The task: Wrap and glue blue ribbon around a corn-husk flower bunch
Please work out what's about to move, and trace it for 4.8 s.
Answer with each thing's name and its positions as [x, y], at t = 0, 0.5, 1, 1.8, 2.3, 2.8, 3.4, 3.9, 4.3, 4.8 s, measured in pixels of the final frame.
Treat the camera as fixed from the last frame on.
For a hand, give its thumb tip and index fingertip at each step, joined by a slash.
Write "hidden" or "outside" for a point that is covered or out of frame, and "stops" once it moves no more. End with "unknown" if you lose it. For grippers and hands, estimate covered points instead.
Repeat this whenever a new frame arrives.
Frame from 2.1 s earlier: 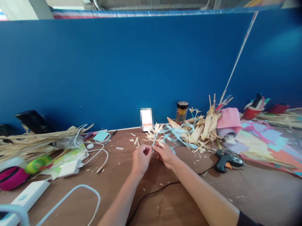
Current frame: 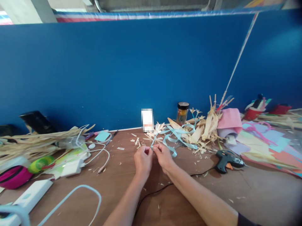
corn-husk flower bunch: [155, 136] [153, 135] [150, 135] [148, 136] [152, 135] [151, 134] [150, 136] [152, 135] [156, 136] [157, 136]
left hand: [151, 149]/[152, 150] [152, 148]/[153, 146] [150, 146]/[150, 146] [148, 147]/[148, 146] [153, 148]/[153, 147] [151, 149]/[151, 147] [150, 148]/[149, 146] [153, 148]/[153, 146] [154, 149]/[155, 147] [156, 149]/[155, 153]

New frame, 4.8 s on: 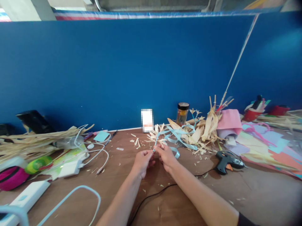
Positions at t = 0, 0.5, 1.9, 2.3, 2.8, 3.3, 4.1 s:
corn-husk flower bunch: [157, 136] [156, 137] [153, 137] [149, 137] [150, 136] stops
black hot glue gun: [227, 161] [227, 161] [227, 161] [227, 161] [227, 161] [226, 157] [246, 158]
left hand: [155, 150]/[154, 153] [155, 150]/[154, 152] [151, 149]/[151, 150] [148, 149]/[149, 149] [150, 150]/[150, 150] stops
right hand: [154, 146]/[157, 148] [154, 146]/[156, 149] [155, 148]/[155, 150] [156, 149]/[156, 150] [160, 157]/[158, 155] [214, 158]/[226, 160] [241, 171]/[254, 161]

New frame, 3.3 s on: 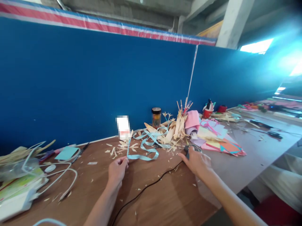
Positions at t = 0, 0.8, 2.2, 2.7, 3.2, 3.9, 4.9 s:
corn-husk flower bunch: [129, 143] [127, 143] [126, 144] [125, 144] [124, 144] [125, 142] [121, 142]
light blue ribbon: [150, 152] [150, 152] [143, 144] [144, 145] [138, 157] [149, 152] [147, 152]
black hot glue gun: [190, 150] [200, 148] [142, 155] [142, 156] [145, 149] [172, 170] [171, 175]
left hand: [129, 158]/[129, 157] [128, 157]/[129, 158] [127, 157]/[128, 159] [126, 158]/[128, 161] [125, 156]/[127, 157] [127, 155]/[127, 156] [124, 154]/[125, 157]
right hand: [181, 153]/[190, 152] [197, 159]/[205, 149] [147, 154]/[143, 162] [146, 155]/[141, 162] [147, 153]/[144, 153] [180, 178]/[176, 166] [164, 144]/[164, 145]

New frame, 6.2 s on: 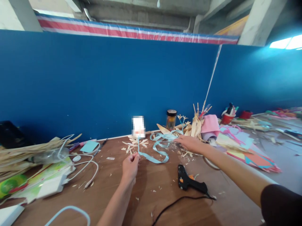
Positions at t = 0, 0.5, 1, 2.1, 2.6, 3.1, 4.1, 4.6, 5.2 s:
black-handled scissors: [174, 145] [173, 145] [175, 140] [156, 210] [158, 206] [161, 203] [148, 178] [145, 169] [146, 169]
left hand: [141, 154]/[141, 154] [141, 153]/[141, 155] [141, 153]/[141, 155] [140, 153]/[141, 156] [141, 154]/[141, 157] [141, 154]/[141, 157] [140, 154]/[140, 158] [142, 155]/[142, 160] [144, 155]/[143, 162]
right hand: [182, 145]/[174, 142] [175, 141]/[176, 143] [179, 131]/[175, 133] [157, 217]/[147, 220] unknown

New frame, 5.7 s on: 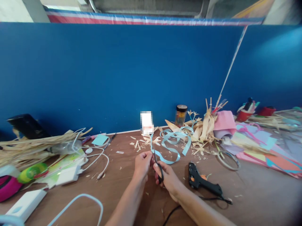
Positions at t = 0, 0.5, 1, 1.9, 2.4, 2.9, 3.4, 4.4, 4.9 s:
corn-husk flower bunch: [151, 138] [151, 138] [152, 138] [153, 138] [153, 139] [153, 139] [154, 139] [143, 139] [139, 139]
black-handled scissors: [157, 166] [157, 165] [157, 164] [158, 164] [158, 165] [158, 165] [158, 165] [157, 172] [161, 169]
left hand: [154, 152]/[154, 158] [155, 153]/[153, 159] [155, 153]/[154, 159] [155, 155]/[154, 159] [155, 155]/[155, 160] [155, 155]/[155, 160] [155, 154]/[155, 160] [149, 150]/[148, 153] [145, 149]/[144, 154]
right hand: [154, 164]/[153, 168] [154, 164]/[154, 171] [156, 163]/[154, 170] [156, 164]/[155, 171] [156, 164]/[155, 172] [156, 165]/[155, 173] [156, 165]/[154, 172] [154, 179]/[161, 173] [166, 176]/[161, 169]

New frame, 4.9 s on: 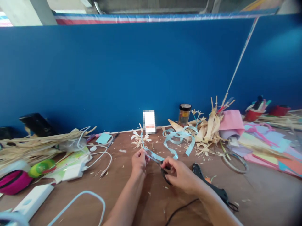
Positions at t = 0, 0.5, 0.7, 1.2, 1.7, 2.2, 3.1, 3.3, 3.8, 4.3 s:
corn-husk flower bunch: [141, 138] [140, 137] [141, 138] [142, 137] [143, 138] [143, 138] [146, 138] [149, 138] stops
black-handled scissors: [163, 169] [172, 189] [170, 193] [160, 182] [161, 186] [175, 184] [155, 166] [158, 163] stops
left hand: [147, 148]/[147, 153] [144, 149]/[144, 151] [145, 149]/[145, 151] [145, 149]/[145, 150] [146, 149]/[147, 150] [146, 149]/[146, 150] [151, 149]/[150, 154] [154, 150]/[153, 156] stops
right hand: [168, 176]/[163, 169] [184, 193]/[180, 193] [179, 191]/[173, 190] [170, 165]/[167, 168] [169, 191]/[167, 186] [178, 188]/[173, 187] [154, 163]/[152, 168] [157, 161]/[154, 165] [157, 161]/[155, 166] [157, 162]/[156, 167]

